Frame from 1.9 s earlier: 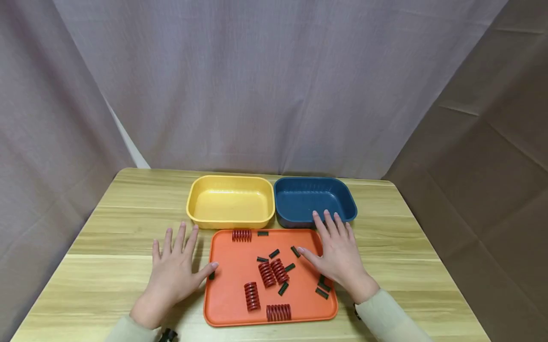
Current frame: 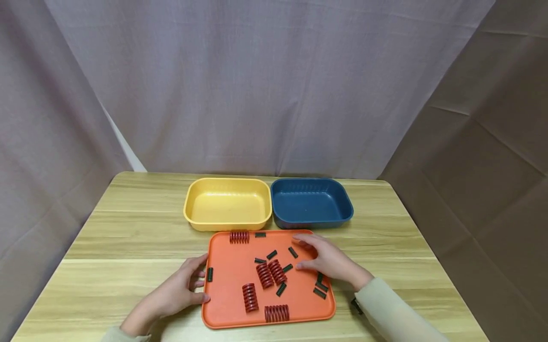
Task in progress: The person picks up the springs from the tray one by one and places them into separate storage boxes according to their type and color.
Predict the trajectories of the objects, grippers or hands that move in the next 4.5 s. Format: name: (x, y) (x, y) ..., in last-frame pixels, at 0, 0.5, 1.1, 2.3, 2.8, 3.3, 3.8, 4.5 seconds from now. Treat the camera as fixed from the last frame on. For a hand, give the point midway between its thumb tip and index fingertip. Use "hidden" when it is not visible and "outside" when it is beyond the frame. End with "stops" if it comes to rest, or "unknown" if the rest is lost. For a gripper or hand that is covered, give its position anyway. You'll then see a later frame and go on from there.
small dark green spring: (293, 252) (293, 252) (293, 252) (276, 218) (263, 210) (256, 208) (256, 208) (252, 220)
right hand: (303, 250) (300, 250) (301, 251) (284, 219) (270, 211) (264, 208) stops

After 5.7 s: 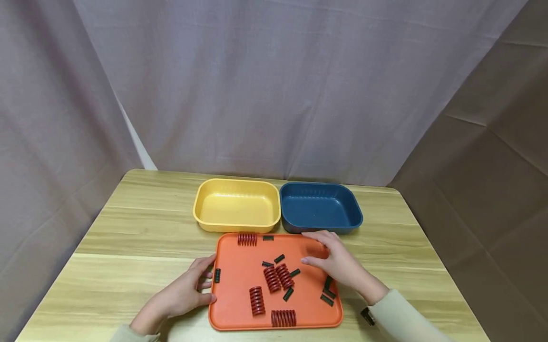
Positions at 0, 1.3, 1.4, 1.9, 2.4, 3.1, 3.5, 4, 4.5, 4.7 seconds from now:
small dark green spring: (329, 281) (329, 281) (329, 281) (329, 281) (328, 281) (325, 280) (323, 276) (318, 253) (292, 229) (282, 221)
right hand: (310, 245) (332, 272) (331, 273) (330, 278) (329, 278) (331, 277) (331, 274) (325, 253) (299, 230) (289, 222)

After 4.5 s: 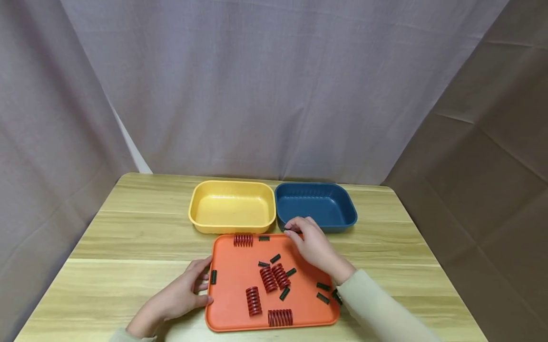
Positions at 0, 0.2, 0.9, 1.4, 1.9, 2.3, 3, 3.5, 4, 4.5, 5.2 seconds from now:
small dark green spring: (287, 228) (276, 220) (255, 211) (253, 211) (247, 216) stops
large red spring: (281, 276) (281, 276) (281, 276) (281, 276) (281, 276) (281, 276) (281, 276) (281, 276) (280, 276) (281, 276) (288, 255)
right hand: (294, 230) (285, 221) (265, 212) (263, 212) (263, 209) (266, 215) (286, 255) (287, 269) (287, 273) (288, 273) (295, 254)

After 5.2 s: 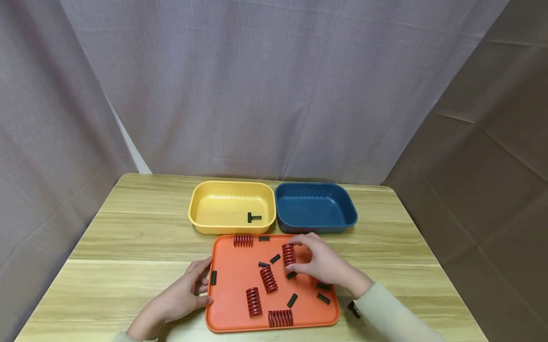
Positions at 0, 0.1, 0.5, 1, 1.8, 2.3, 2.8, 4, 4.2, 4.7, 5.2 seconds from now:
large red spring: (289, 256) (293, 246) (309, 214) (314, 208) (314, 208) (314, 209) (311, 222) stops
right hand: (296, 254) (299, 245) (317, 215) (322, 208) (320, 208) (320, 209) (319, 207) (302, 262) (302, 271) stops

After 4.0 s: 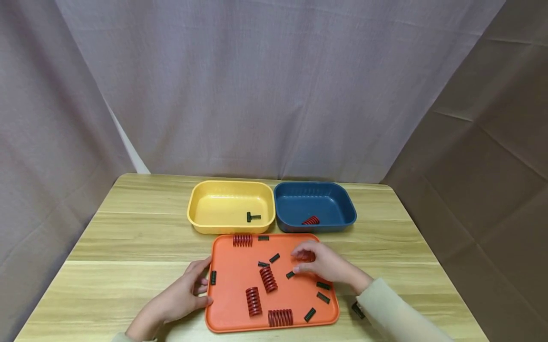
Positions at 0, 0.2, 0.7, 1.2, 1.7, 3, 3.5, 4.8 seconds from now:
small dark green spring: (290, 275) (290, 275) (290, 274) (290, 274) (286, 257) (258, 214) (256, 213) hidden
right hand: (302, 261) (301, 270) (302, 274) (301, 273) (296, 258) (268, 216) (267, 215) unknown

